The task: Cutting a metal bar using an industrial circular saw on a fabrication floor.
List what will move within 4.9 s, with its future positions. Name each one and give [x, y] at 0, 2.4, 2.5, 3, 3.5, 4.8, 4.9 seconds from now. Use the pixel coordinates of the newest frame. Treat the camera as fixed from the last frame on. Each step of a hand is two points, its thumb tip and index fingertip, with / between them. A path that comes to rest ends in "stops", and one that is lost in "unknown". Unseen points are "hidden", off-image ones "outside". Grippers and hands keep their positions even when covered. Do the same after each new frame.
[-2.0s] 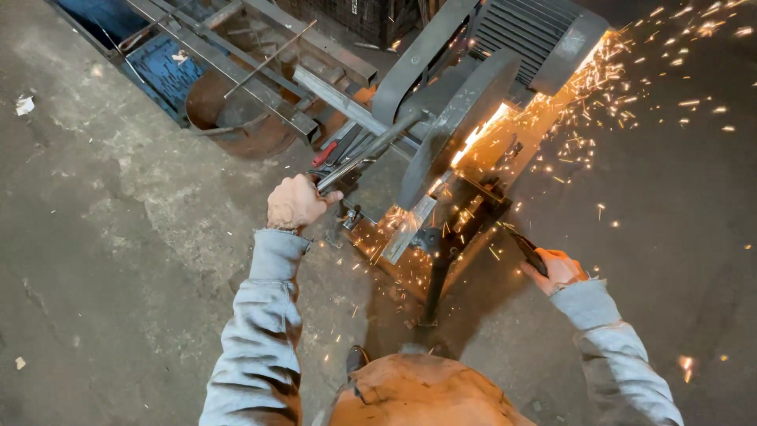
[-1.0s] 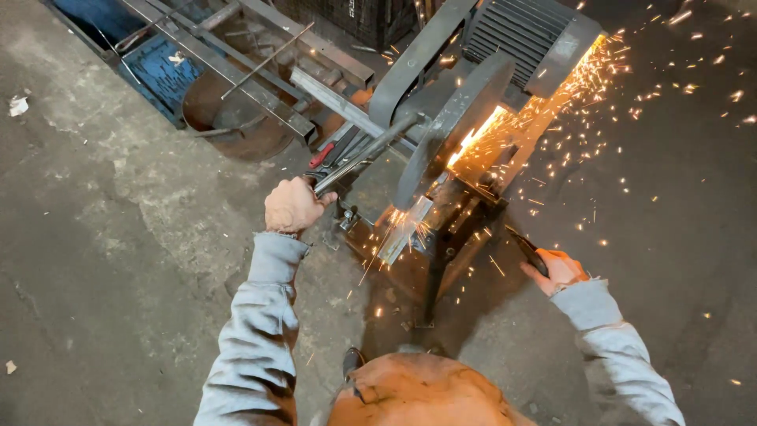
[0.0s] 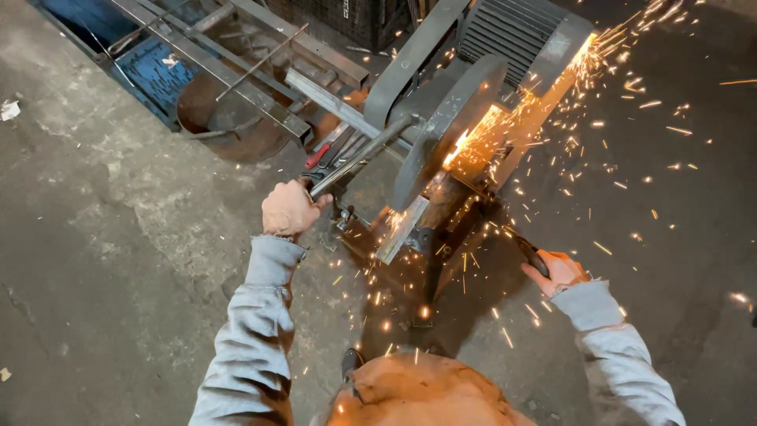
grey chop saw head with lever: [450, 125] [534, 37] stops
dark metal pliers: [529, 253] [493, 177] [491, 177] [492, 181] [491, 133] [525, 223] [526, 220]
small steel offcut: hidden [458, 181] [458, 181] [459, 183] [457, 135] [449, 133] [449, 133]
left hand: [331, 199]/[312, 192] outside [469, 5]/outside [327, 199]/[325, 181] [316, 227]/[312, 218] [328, 213]/[344, 227] [327, 213]/[346, 231]
right hand: [523, 266]/[531, 256] [499, 197]/[497, 181] [498, 198]/[495, 181] [503, 198]/[501, 185] [492, 156]/[495, 145] [523, 252]/[529, 228] [524, 252]/[529, 225]

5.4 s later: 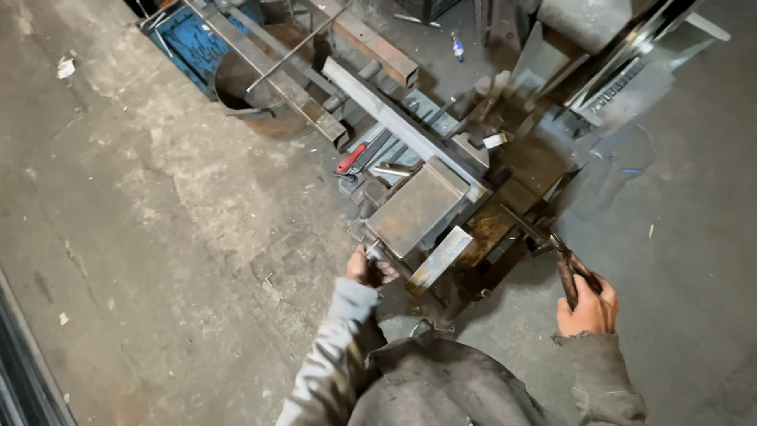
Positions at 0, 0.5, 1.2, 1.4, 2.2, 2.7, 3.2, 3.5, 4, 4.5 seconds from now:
dark metal pliers: [571, 270] [589, 312] [503, 369] [504, 364] [512, 372] [510, 369] [549, 332] [563, 317] [564, 321] [566, 326]
long grey steel bar: [405, 128] [379, 110] [396, 118] [396, 114] [394, 116] [392, 116] [388, 126] stops
steel vise crank handle: [374, 253] [355, 229] [355, 229] [355, 229] [355, 229] [355, 229] [355, 229] [338, 230] [354, 237] [349, 239]
left hand: [366, 244]/[369, 250] [363, 155]/[374, 116] [397, 140]/[420, 122] [395, 137]/[416, 122] [394, 132]/[416, 119] [392, 131]/[417, 115] [340, 193]/[340, 198] [348, 239]/[349, 238] [357, 239]/[346, 229] [357, 241]/[334, 220]
right hand: [563, 300]/[575, 270] [565, 342]/[594, 312] [472, 381]/[503, 372] [473, 376]/[503, 368] [482, 387]/[514, 378] [482, 383]/[515, 371] [525, 356]/[554, 333] [550, 348]/[563, 318] [553, 350]/[564, 318] [557, 355]/[570, 325]

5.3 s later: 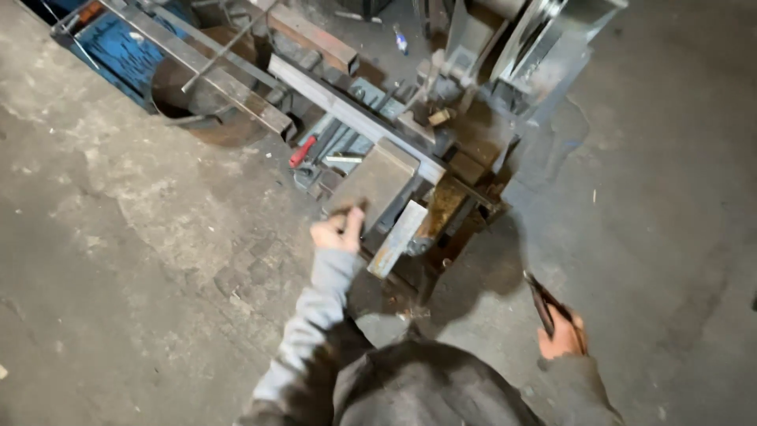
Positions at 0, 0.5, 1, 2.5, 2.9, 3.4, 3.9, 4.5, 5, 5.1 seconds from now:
grey chop saw head with lever: [526, 18] [526, 18] outside [470, 100] [466, 101] [469, 104] [468, 106] [462, 108] [470, 108] [470, 108]
dark metal pliers: [544, 302] [557, 315] [538, 389] [511, 321] [512, 312] [504, 307] [504, 310] [510, 305] [506, 301] [504, 301]
left hand: [350, 206]/[347, 227] [400, 11]/outside outside [322, 151]/[298, 178] [315, 154]/[299, 173] [327, 155]/[311, 176] [328, 158]/[312, 180] stops
right hand: [546, 334]/[553, 305] [553, 334]/[554, 318] [530, 400]/[535, 386] [513, 342]/[515, 328] [521, 328]/[514, 318] [518, 328]/[510, 316] [516, 311]/[503, 305] [519, 306]/[506, 305] [513, 305]/[504, 307] [507, 302]/[503, 310]

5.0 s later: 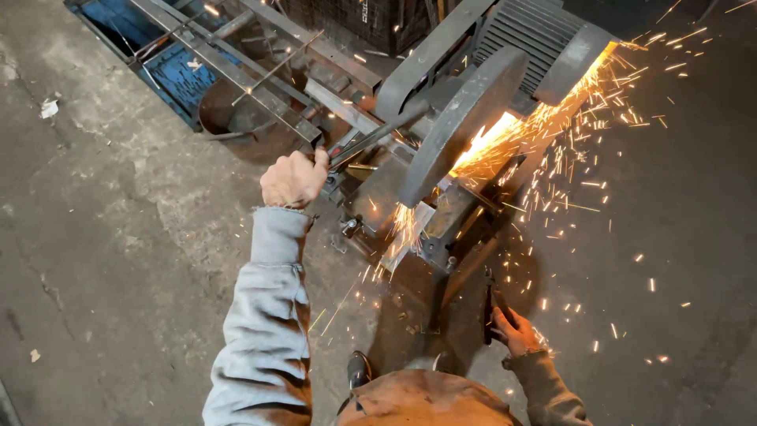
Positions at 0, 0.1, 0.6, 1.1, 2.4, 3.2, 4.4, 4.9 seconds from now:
dark metal pliers: [493, 308] [490, 307] [479, 293] [488, 282] [458, 260] [454, 267] [453, 261] [453, 258]
right hand: [499, 311]/[492, 314] [493, 308]/[489, 316] [478, 298]/[475, 304] [489, 287]/[483, 293] [458, 270]/[462, 272] [448, 276]/[458, 271] stops

